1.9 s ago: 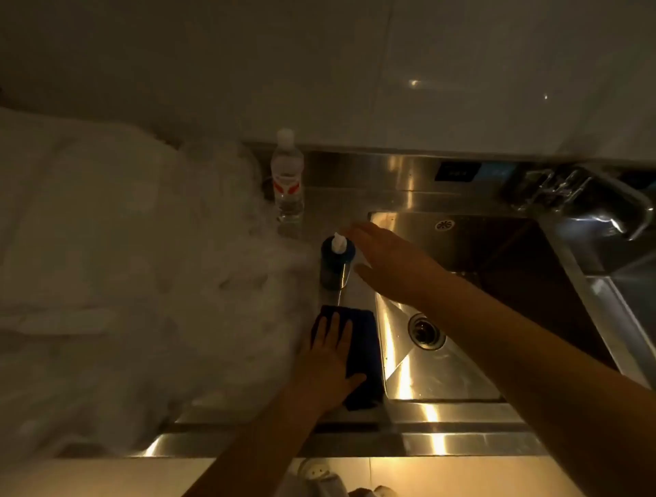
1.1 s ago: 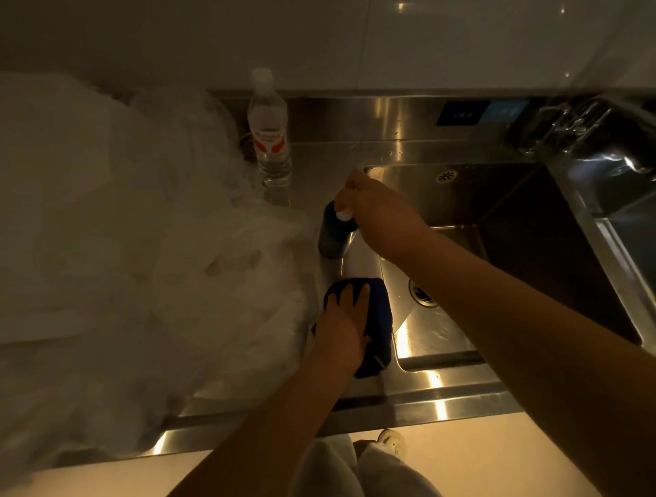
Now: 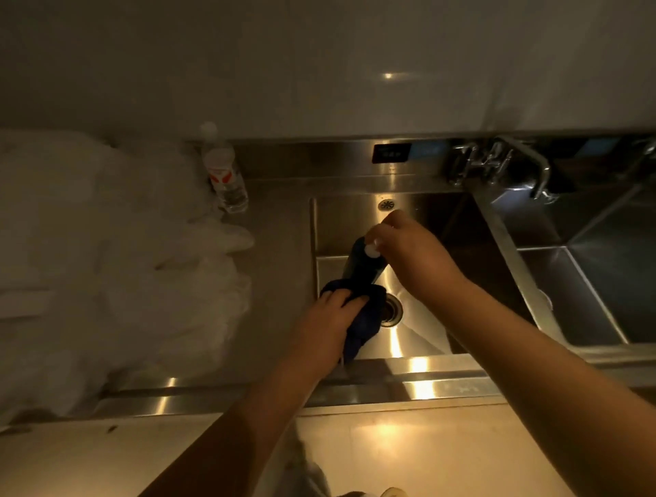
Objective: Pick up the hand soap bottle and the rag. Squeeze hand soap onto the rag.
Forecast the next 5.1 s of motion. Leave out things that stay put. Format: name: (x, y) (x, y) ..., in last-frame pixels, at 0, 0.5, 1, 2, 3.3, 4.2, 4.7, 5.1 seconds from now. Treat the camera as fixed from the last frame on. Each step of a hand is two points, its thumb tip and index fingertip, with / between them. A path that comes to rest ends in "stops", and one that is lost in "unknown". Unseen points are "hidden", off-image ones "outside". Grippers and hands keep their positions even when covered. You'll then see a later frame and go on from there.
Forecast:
blue hand soap pump bottle: (364, 262) (587, 297) outside outside (610, 152) (606, 151) (597, 153) (594, 163)
blue rag: (358, 313) (562, 352) (642, 315) outside (651, 161) (636, 156) (639, 158) (642, 176)
left hand: (357, 322)/(367, 289) (551, 355)/(580, 322) (623, 315)/outside outside (651, 164)/(634, 145) (632, 163)/(629, 144) (635, 163)/(630, 145) (637, 181)/(624, 177)
right hand: (370, 246)/(369, 238) (626, 280)/(611, 265) outside outside (655, 125)/(643, 128) (644, 137)/(640, 144) (648, 131)/(632, 129) outside/(652, 156)

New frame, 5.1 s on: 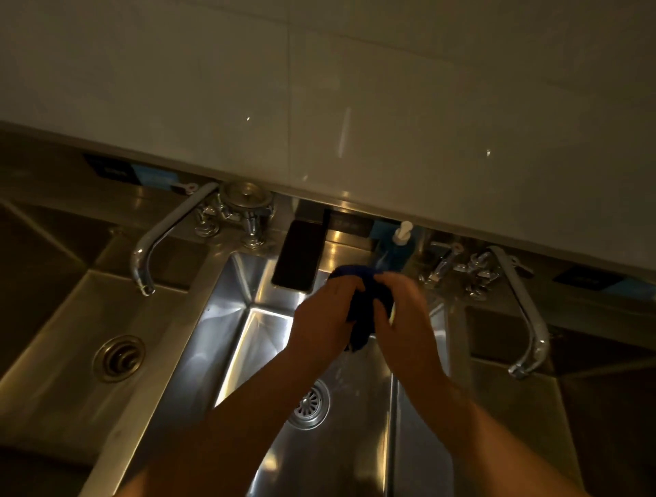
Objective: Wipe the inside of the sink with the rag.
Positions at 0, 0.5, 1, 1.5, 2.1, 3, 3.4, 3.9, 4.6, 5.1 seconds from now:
blue rag: (362, 300) (267, 369) (254, 365) (255, 362) (266, 321) (227, 435) (234, 436) (232, 455) (261, 394) (262, 378)
left hand: (361, 305)/(360, 292) (261, 381)/(267, 356) (254, 376)/(258, 353) (255, 389)/(253, 361) (261, 350)/(264, 319) (233, 482)/(220, 446) (239, 420)/(255, 386) (214, 458)/(214, 441) (256, 392)/(257, 363) (256, 394)/(257, 361)
right hand: (377, 296)/(371, 276) (279, 369)/(278, 355) (258, 375)/(260, 351) (259, 387)/(263, 359) (270, 339)/(272, 318) (250, 457)/(234, 429) (229, 461)/(230, 424) (237, 486)/(216, 465) (276, 413)/(260, 387) (267, 406)/(265, 382)

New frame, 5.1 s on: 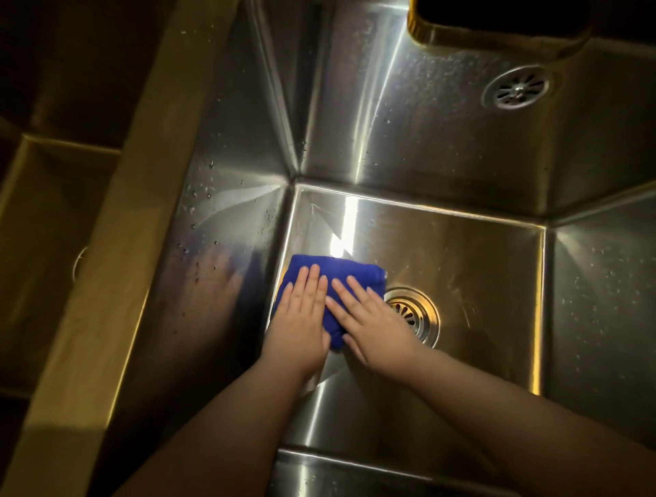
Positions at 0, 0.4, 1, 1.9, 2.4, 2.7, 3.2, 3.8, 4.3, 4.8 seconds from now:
blue rag: (331, 295) (357, 218) (328, 347) (343, 417) (424, 385) (467, 308) (398, 271) (450, 246) (471, 251) (399, 266)
left hand: (325, 319)/(320, 270) (352, 245)/(349, 196) (322, 380)/(319, 327) (350, 314)/(343, 271) (347, 316)/(341, 274) stops
right hand: (345, 336)/(334, 299) (369, 241)/(358, 209) (358, 419)/(333, 365) (335, 452)/(310, 410) (425, 415)/(398, 373) (448, 313)/(465, 280) (374, 289)/(383, 247) (431, 252)/(447, 217) (447, 243)/(481, 223) (385, 283)/(385, 247)

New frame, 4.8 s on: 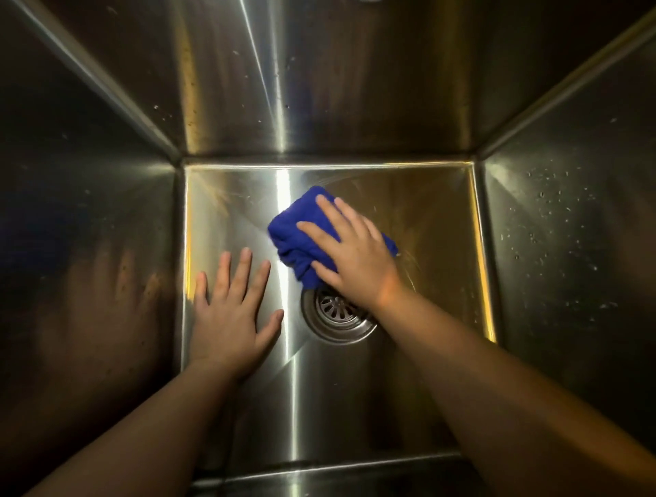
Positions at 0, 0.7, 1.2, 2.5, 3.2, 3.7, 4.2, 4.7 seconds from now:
blue rag: (326, 238) (424, 278) (338, 350) (350, 399) (363, 432) (408, 408) (435, 358) (438, 342)
right hand: (315, 260)/(306, 220) (406, 281)/(426, 248) (322, 386)/(320, 336) (348, 433)/(322, 404) (370, 445)/(331, 431) (423, 424)/(394, 386) (458, 376)/(437, 325) (459, 345)/(454, 298)

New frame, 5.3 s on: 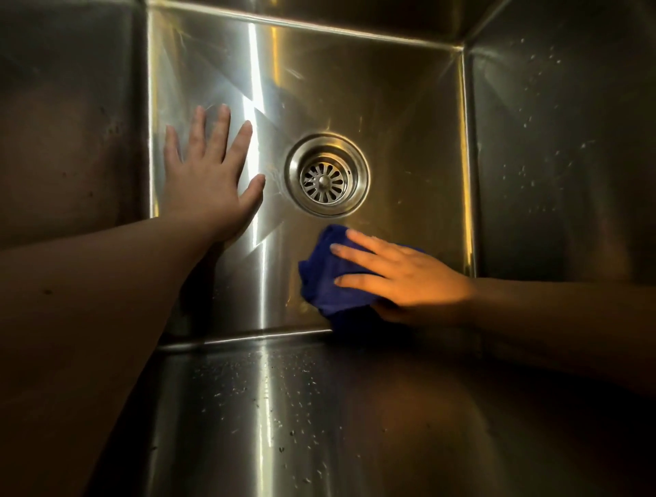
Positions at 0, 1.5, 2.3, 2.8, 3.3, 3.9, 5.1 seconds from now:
blue rag: (354, 279) (434, 201) (277, 130) (291, 200) (340, 141) (375, 186) (347, 180)
left hand: (259, 172)/(242, 119) (259, 172)/(241, 119) (246, 171)/(236, 125) (230, 168)/(222, 117) stops
right hand: (371, 297)/(337, 271) (433, 187)/(450, 167) (282, 159)/(270, 101) (310, 233)/(284, 195) (346, 167)/(341, 114) (390, 212)/(367, 168) (344, 201)/(333, 184)

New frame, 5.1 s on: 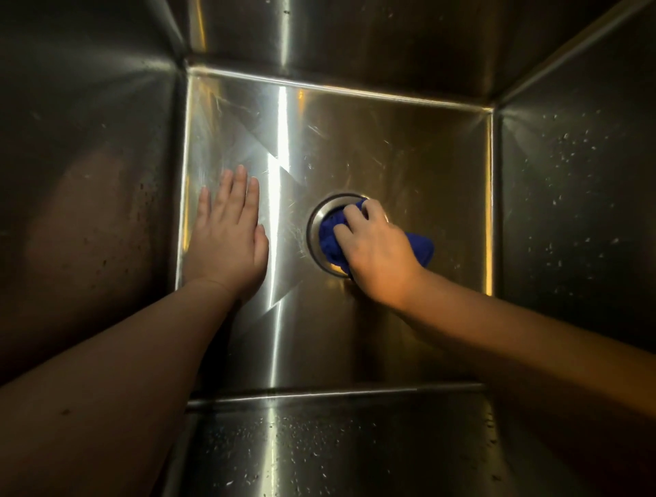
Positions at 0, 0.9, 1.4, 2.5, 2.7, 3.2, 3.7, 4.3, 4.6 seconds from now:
blue rag: (367, 239) (366, 234) (365, 237) (287, 205) (307, 254) (442, 194) (350, 159) (273, 243) (272, 301)
left hand: (259, 226)/(248, 178) (258, 226)/(250, 178) (259, 225)/(249, 177) (259, 225)/(250, 180) (258, 224)/(246, 178) (254, 226)/(247, 179) (254, 226)/(245, 177) (193, 176)/(174, 127) (210, 196)/(196, 157)
right hand: (363, 259)/(353, 242) (344, 255)/(344, 236) (347, 252)/(342, 234) (290, 232)/(288, 182) (311, 285)/(295, 246) (435, 216)/(452, 174) (338, 171)/(346, 123) (234, 271)/(199, 233) (260, 308)/(228, 301)

